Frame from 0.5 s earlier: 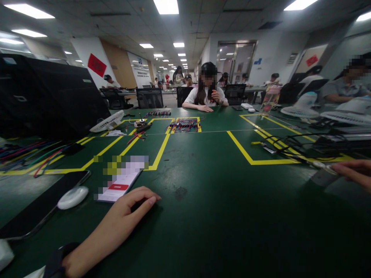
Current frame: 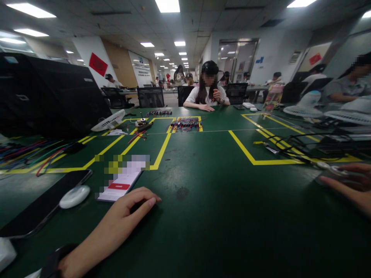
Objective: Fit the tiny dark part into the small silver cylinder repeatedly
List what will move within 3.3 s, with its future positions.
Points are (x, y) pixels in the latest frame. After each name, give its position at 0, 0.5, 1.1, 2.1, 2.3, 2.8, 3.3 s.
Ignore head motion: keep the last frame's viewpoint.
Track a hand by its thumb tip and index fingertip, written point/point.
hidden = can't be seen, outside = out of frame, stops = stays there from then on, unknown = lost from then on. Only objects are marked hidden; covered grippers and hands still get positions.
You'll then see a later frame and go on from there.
small silver cylinder: (329, 176) (326, 175) (224, 186) (221, 185) (220, 185) (292, 167) (351, 178)
tiny dark ring-shaped part: hidden hidden hidden (212, 170) (210, 177) (206, 191) (206, 191)
left hand: (156, 201)/(161, 203) (157, 201)/(162, 203) (159, 202)/(163, 206) (208, 171)/(213, 173) (207, 190)/(212, 188) (165, 190)/(170, 186) (152, 195)/(156, 194)

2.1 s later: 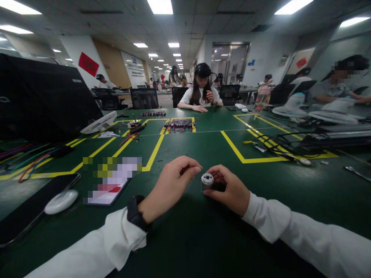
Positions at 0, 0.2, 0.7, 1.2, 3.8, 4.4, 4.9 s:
small silver cylinder: (207, 183) (206, 183) (275, 165) (323, 172) (278, 166) (204, 183) (207, 183)
tiny dark ring-shaped part: (201, 169) (199, 176) (196, 190) (196, 190) hidden (205, 177) (197, 173)
left hand: (198, 170)/(201, 172) (197, 189)/(202, 187) (156, 190)/(161, 187) (142, 196)/(147, 195) (148, 204)/(151, 202) (174, 189)/(178, 181) (197, 177)/(200, 177)
right hand: (206, 193)/(207, 175) (205, 194)/(207, 176) (274, 169)/(281, 156) (266, 179)/(266, 165) (263, 176)/(273, 159) (202, 194)/(206, 168) (206, 193)/(207, 169)

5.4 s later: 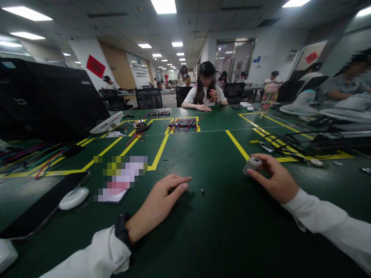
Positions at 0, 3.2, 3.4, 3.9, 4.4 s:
small silver cylinder: (252, 166) hidden (322, 168) (212, 187) (213, 187)
left hand: (186, 185)/(193, 180) (151, 202)/(156, 205) (154, 202)/(159, 206) (154, 202)/(159, 204) (215, 178)/(218, 180)

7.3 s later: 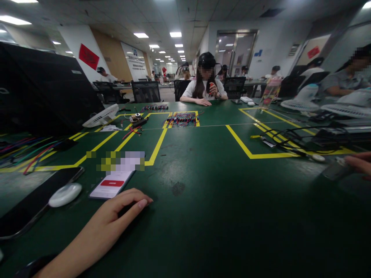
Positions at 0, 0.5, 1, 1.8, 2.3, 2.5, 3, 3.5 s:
small silver cylinder: (336, 170) (336, 170) (314, 164) (215, 185) (214, 186) (215, 183) (237, 167) (339, 166)
left hand: (147, 203)/(153, 202) (147, 204)/(154, 204) (151, 204)/(157, 203) (215, 173)/(218, 178) (216, 177)/(221, 177) (207, 171)/(211, 172) (192, 179)/(198, 174) (149, 187)/(154, 187)

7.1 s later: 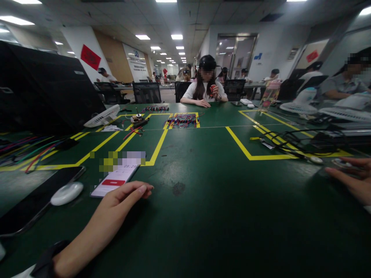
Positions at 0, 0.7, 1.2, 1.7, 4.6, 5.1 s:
small silver cylinder: hidden (212, 178) (215, 177) (216, 178) (337, 172) (337, 172)
left hand: (147, 187)/(152, 188) (155, 185)/(160, 184) (216, 171)/(220, 171) (206, 180)/(209, 179) (140, 193)/(145, 194) (139, 192)/(144, 195)

